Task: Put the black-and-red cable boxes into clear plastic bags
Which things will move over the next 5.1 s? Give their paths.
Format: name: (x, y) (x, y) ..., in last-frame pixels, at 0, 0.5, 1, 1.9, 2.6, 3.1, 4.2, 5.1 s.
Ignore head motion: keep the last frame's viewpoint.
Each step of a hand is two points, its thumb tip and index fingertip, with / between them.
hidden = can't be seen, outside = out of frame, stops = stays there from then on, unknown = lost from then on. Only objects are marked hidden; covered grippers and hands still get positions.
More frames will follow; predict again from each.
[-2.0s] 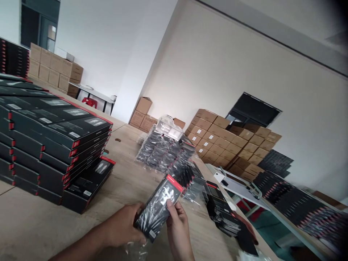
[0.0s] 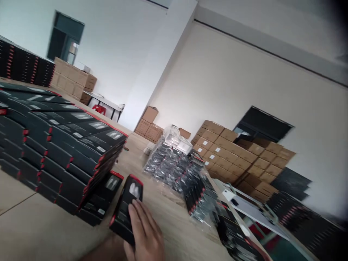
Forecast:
black-and-red cable box: (127, 208) (147, 252) (152, 258) (142, 255) (141, 256) (137, 260) (138, 253) (141, 246)
clear plastic bag: hidden hidden hidden (160, 233) (159, 225) (167, 217) (159, 215) (159, 207)
right hand: (124, 235)/(128, 205) outside outside (164, 221)/(164, 223) (164, 226)/(163, 229) (168, 223)/(168, 230) (161, 226)/(159, 231) (165, 223)/(163, 228)

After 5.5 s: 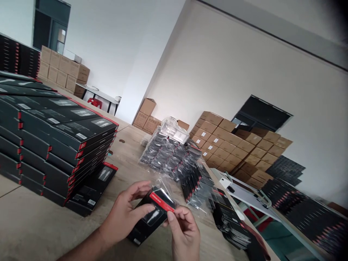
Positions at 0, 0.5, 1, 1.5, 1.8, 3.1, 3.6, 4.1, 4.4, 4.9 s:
black-and-red cable box: (150, 216) (152, 210) (160, 210) (155, 191) (205, 184) (201, 190) stops
black-and-red cable box: (97, 186) (97, 186) (97, 186) (97, 186) (97, 186) (112, 191) (141, 236) (143, 239) (142, 240) (133, 241)
clear plastic bag: (162, 192) (157, 198) (160, 210) (155, 193) (203, 187) (201, 191) stops
clear plastic bag: hidden hidden hidden hidden hidden hidden hidden hidden (196, 228) (152, 216)
left hand: (151, 202)/(153, 186) (137, 225)/(141, 213) (147, 240)/(153, 216) (145, 219)/(150, 222) (152, 251)/(156, 224) unknown
right hand: (169, 210)/(170, 211) (152, 218)/(153, 207) (166, 206)/(163, 202) (149, 211)/(160, 207) (197, 198)/(208, 200) (117, 218)/(116, 189) outside unknown

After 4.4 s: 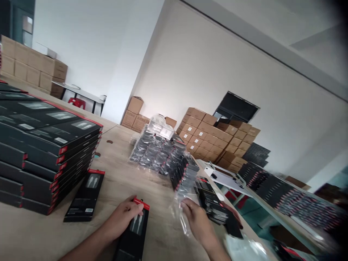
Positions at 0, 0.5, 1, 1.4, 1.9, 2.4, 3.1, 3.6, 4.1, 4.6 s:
black-and-red cable box: (134, 232) (125, 235) (125, 233) (123, 233) (125, 234) (127, 231) (124, 242) (125, 240) (127, 238) (126, 234)
clear plastic bag: (182, 213) (142, 209) (146, 203) (150, 208) (150, 197) (157, 193) (145, 196) (148, 196) (149, 196) (146, 192)
left hand: (142, 204)/(142, 215) (138, 212)/(136, 216) (138, 210)/(135, 214) (138, 209)/(136, 214) (135, 207)/(137, 213) (132, 211)/(134, 193) (134, 228)/(138, 203) (133, 227)/(135, 199) (134, 222)/(138, 201) (133, 213)/(141, 206)
right hand: (183, 203)/(182, 212) (147, 202)/(145, 203) (145, 209)/(144, 215) (139, 213)/(142, 219) (144, 207)/(147, 207) (159, 202)/(156, 204) (146, 205)/(143, 207) (146, 206)/(144, 206) (144, 206)/(139, 207) (151, 206)/(152, 212)

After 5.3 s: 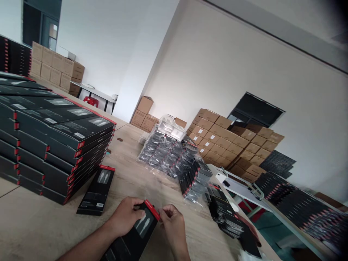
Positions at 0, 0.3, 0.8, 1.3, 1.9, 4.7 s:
black-and-red cable box: (135, 233) (135, 230) (137, 222) (150, 211) (153, 208) (200, 184)
black-and-red cable box: (97, 190) (97, 190) (97, 190) (97, 190) (97, 190) (137, 213)
clear plastic bag: (156, 196) (155, 194) (155, 185) (161, 191) (154, 207) (200, 186)
left hand: (144, 214)/(151, 210) (144, 208)/(151, 203) (145, 197)/(146, 194) (138, 215)/(140, 207) (141, 225)/(145, 215) (147, 194)/(148, 194)
right hand: (160, 207)/(161, 214) (159, 209)/(159, 214) (160, 203)/(158, 207) (150, 221)/(152, 207) (155, 214)/(154, 203) (130, 229)/(142, 200)

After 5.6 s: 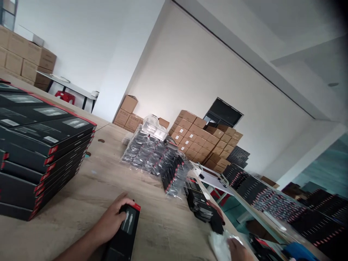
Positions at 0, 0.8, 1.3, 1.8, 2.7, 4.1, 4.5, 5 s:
black-and-red cable box: (124, 232) (118, 234) (118, 232) (117, 235) (113, 240) (117, 228) (133, 210) (134, 206)
clear plastic bag: (215, 240) (141, 198) (137, 206) (138, 202) (137, 197) (137, 189) (143, 187) (139, 196)
left hand: (125, 214)/(134, 202) (130, 208)/(123, 218) (127, 207)/(126, 213) (127, 213)/(129, 212) (122, 221)/(126, 202) (124, 200)/(129, 202) (132, 197)/(134, 187) (121, 223)/(128, 208)

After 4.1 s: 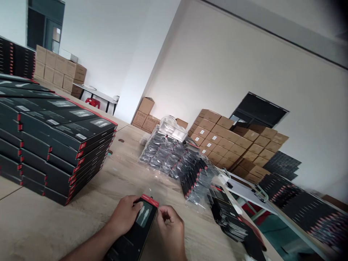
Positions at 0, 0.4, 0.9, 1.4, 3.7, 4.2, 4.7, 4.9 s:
black-and-red cable box: (136, 230) (152, 214) (153, 210) (163, 209) (204, 184) stops
black-and-red cable box: (91, 128) (91, 128) (91, 128) (91, 128) (132, 191) (144, 234) stops
clear plastic bag: (156, 192) (163, 191) (158, 200) (161, 212) (204, 186) stops
left hand: (143, 201)/(148, 205) (151, 200)/(153, 189) (140, 225)/(146, 210) (149, 238)/(153, 223) unknown
right hand: (159, 209)/(157, 213) (167, 209)/(171, 206) (147, 227)/(148, 210) (169, 203)/(166, 200) (122, 212)/(114, 199) outside unknown

